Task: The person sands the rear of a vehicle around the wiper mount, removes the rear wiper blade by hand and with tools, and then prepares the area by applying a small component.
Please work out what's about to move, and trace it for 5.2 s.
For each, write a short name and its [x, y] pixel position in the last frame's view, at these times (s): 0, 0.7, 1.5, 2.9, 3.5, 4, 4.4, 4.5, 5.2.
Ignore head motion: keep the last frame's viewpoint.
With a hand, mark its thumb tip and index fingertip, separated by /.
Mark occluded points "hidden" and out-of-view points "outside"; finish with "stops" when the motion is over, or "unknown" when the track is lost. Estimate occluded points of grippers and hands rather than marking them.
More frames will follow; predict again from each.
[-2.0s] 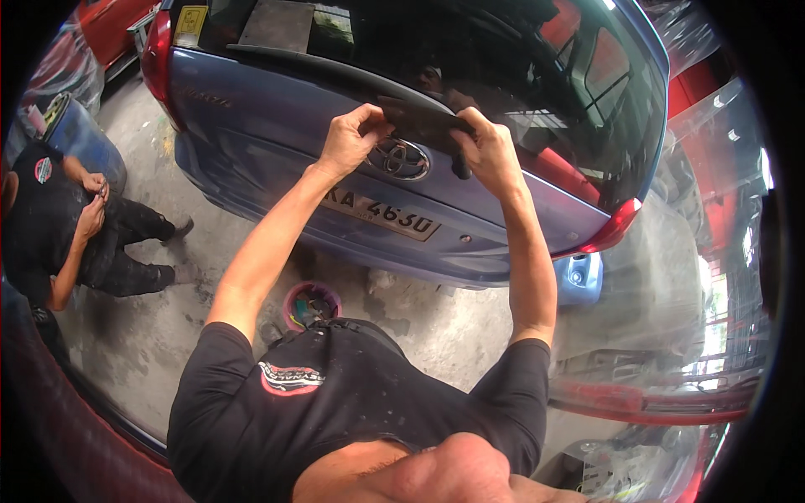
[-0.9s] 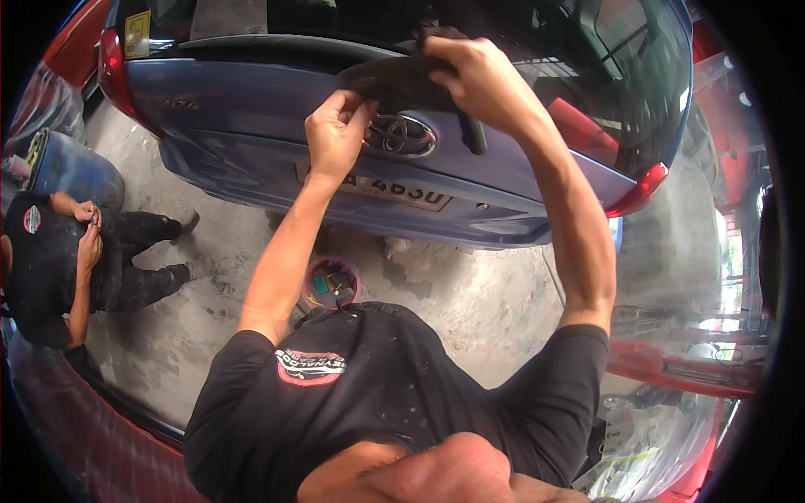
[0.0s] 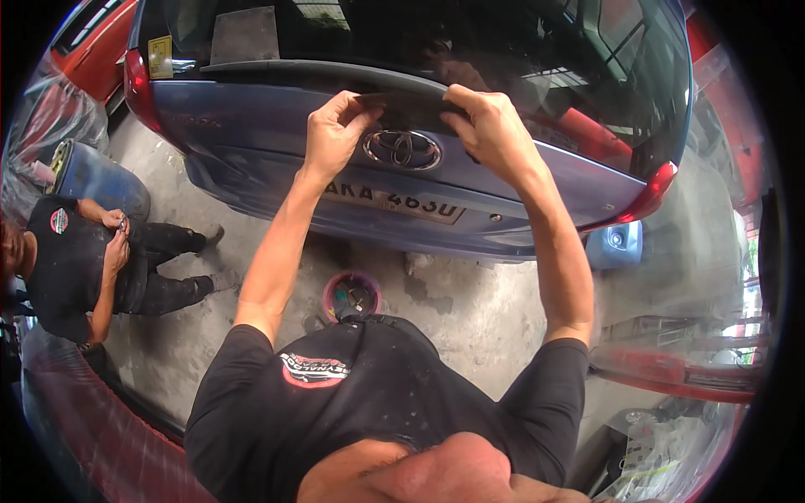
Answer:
dark rectangular scraper plate: [405, 109] [386, 106] [379, 107] [409, 264] [503, 239] [504, 226] [516, 220] [519, 223] [469, 165]
left hand: [375, 110]/[376, 106] [367, 117]/[363, 99] [364, 125]/[363, 116] [468, 162]/[475, 135] [455, 155]/[446, 141] [474, 138]/[462, 137] [486, 151]/[465, 148] [479, 150]/[457, 146] [474, 158]/[448, 146]
right hand: [447, 112]/[450, 102] [438, 118]/[436, 107] [428, 109]/[429, 99] [421, 286]/[425, 285] [480, 263]/[482, 244] [484, 257]/[485, 238] [495, 247]/[495, 229] [493, 245]/[494, 227] [462, 207]/[469, 203]

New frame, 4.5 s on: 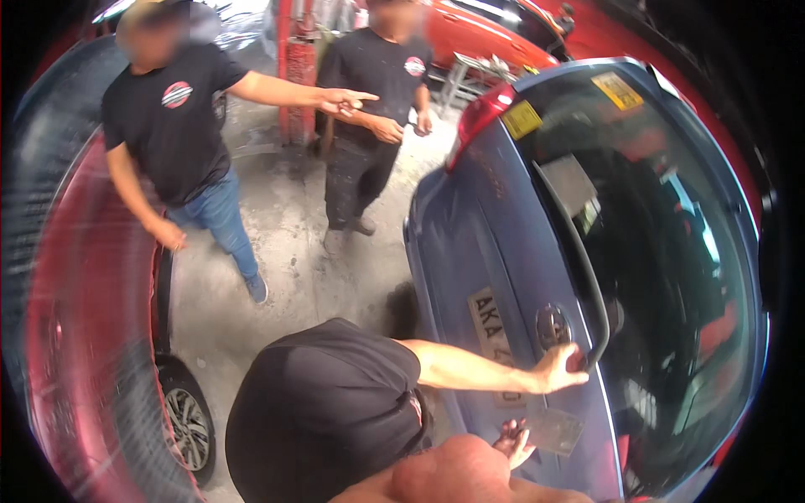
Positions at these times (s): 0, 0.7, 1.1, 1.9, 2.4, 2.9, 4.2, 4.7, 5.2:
dark rectangular scraper plate: [551, 431] [574, 371] [544, 357] [546, 358] [548, 361] [548, 360] [499, 374] [503, 350] [415, 337]
small black wiper nut cap: [580, 369] [580, 369] [580, 369] [578, 363] [577, 362] [575, 363] [536, 378] [580, 329] [607, 281]
left hand: [584, 370]/[576, 357] [585, 367]/[575, 351] [571, 328]/[573, 347] [577, 341]/[581, 347] [579, 349]/[578, 350] [579, 350]/[576, 353] [536, 369]/[530, 379] [541, 329]/[542, 346] [442, 314]/[446, 333]
right hand: [526, 428]/[535, 421] [542, 389]/[547, 391] [587, 382]/[582, 374] [605, 364]/[591, 356] [599, 361]/[591, 356] [599, 352]/[590, 358] [527, 392]/[541, 390] [582, 347]/[594, 340] [621, 299]/[624, 300]

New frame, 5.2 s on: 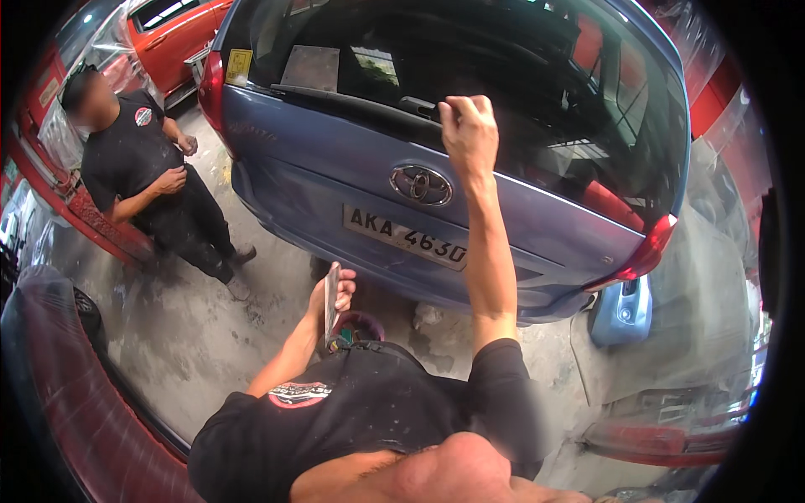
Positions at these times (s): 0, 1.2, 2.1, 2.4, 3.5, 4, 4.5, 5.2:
dark rectangular scraper plate: [331, 303] [384, 103] [348, 62] [355, 59] [355, 59] [355, 59] hidden hidden
left hand: [330, 266]/[350, 275] [283, 373]/[283, 382] [295, 361]/[293, 370] [311, 352]/[312, 358] [233, 392]/[238, 395] [209, 383]/[214, 388] [180, 333]/[185, 339] [122, 283]/[128, 288]
right hand: [445, 107]/[451, 104] [404, 111]/[408, 102] [359, 72]/[376, 57] [333, 120]/[341, 103] [315, 345]/[328, 348] [271, 325]/[280, 329] [225, 284]/[234, 286] [193, 282]/[199, 288]

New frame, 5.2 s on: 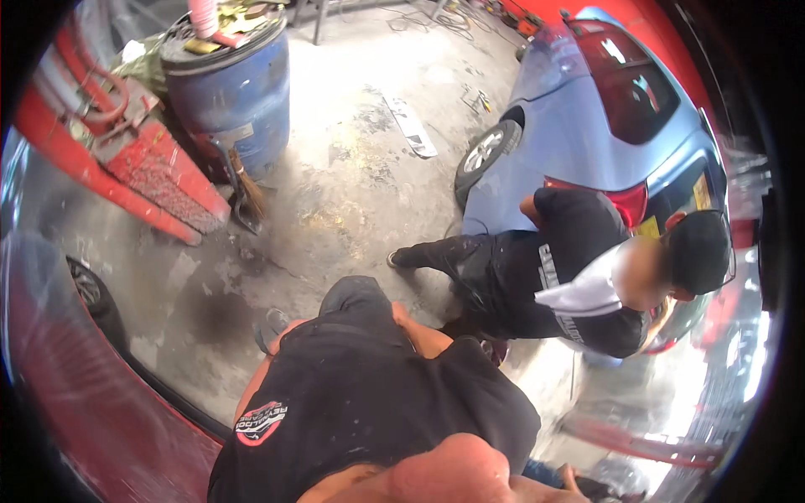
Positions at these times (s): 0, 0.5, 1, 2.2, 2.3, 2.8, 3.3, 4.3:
metal T-handle socket wrench: [474, 102] [474, 102] [474, 102] [474, 102] [474, 102] [475, 103] [460, 107] [476, 58]
left hand: [309, 330]/[314, 333] [277, 257]/[275, 262] [350, 152]/[339, 164] [409, 82]/[403, 87] [419, 79]/[413, 84] [442, 77]/[436, 82] [446, 68]/[439, 71] [462, 52]/[459, 53]
right hand: [385, 306]/[385, 310] [393, 287]/[387, 289] [425, 193]/[423, 194] [460, 112]/[459, 115] [463, 110]/[462, 113] [467, 110]/[466, 112] [450, 115]/[451, 120] [478, 67]/[473, 73]

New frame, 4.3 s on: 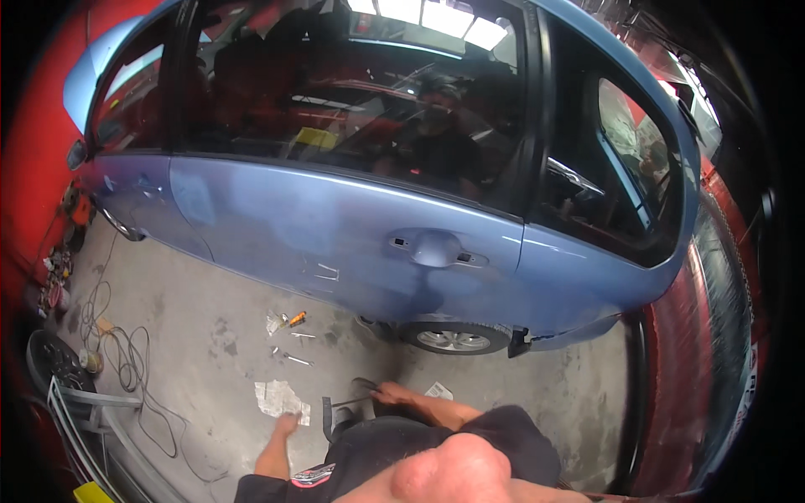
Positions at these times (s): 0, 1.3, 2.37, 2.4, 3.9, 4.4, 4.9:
metal T-handle socket wrench: [352, 402] [514, 461] [570, 392] [572, 391] [630, 349] [660, 262] [649, 233]
left hand: [304, 412]/[296, 410] [485, 428]/[476, 422] [550, 399]/[543, 399] [549, 399]/[542, 400] [608, 321]/[600, 324] [635, 255]/[633, 257] [642, 218]/[639, 216]
right hand: [370, 394]/[378, 396] [501, 462]/[494, 470] [579, 414]/[576, 421] [579, 414]/[577, 421] [629, 356]/[626, 364] [663, 278]/[658, 281] [660, 242]/[656, 246]

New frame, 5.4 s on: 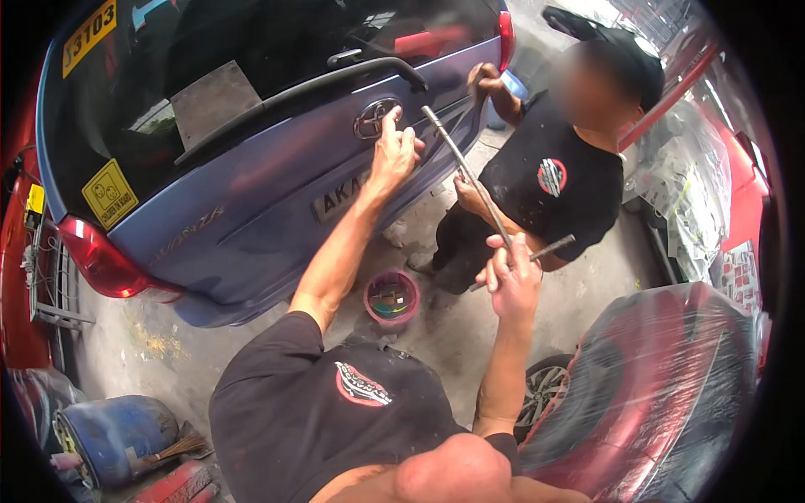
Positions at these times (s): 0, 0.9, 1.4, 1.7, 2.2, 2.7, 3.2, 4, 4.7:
metal T-handle socket wrench: [474, 182] [482, 131] [488, 114] [479, 104] [482, 102] [486, 121] [489, 115] [492, 122] [491, 113]
left hand: [409, 131]/[401, 111] [443, 100]/[450, 103] [447, 102]/[451, 109] [543, 111]/[537, 108] [567, 123]/[567, 121] [486, 105]/[500, 116] [490, 106]/[508, 118] [475, 101]/[491, 115] [467, 90]/[481, 99]
right hand: [524, 236]/[491, 241] [533, 158]/[511, 171] [550, 123]/[533, 133] [556, 115]/[537, 122] [531, 127]/[541, 121] [561, 160]/[584, 126] [596, 136]/[567, 122] [575, 176]/[525, 182] [538, 166]/[516, 179]

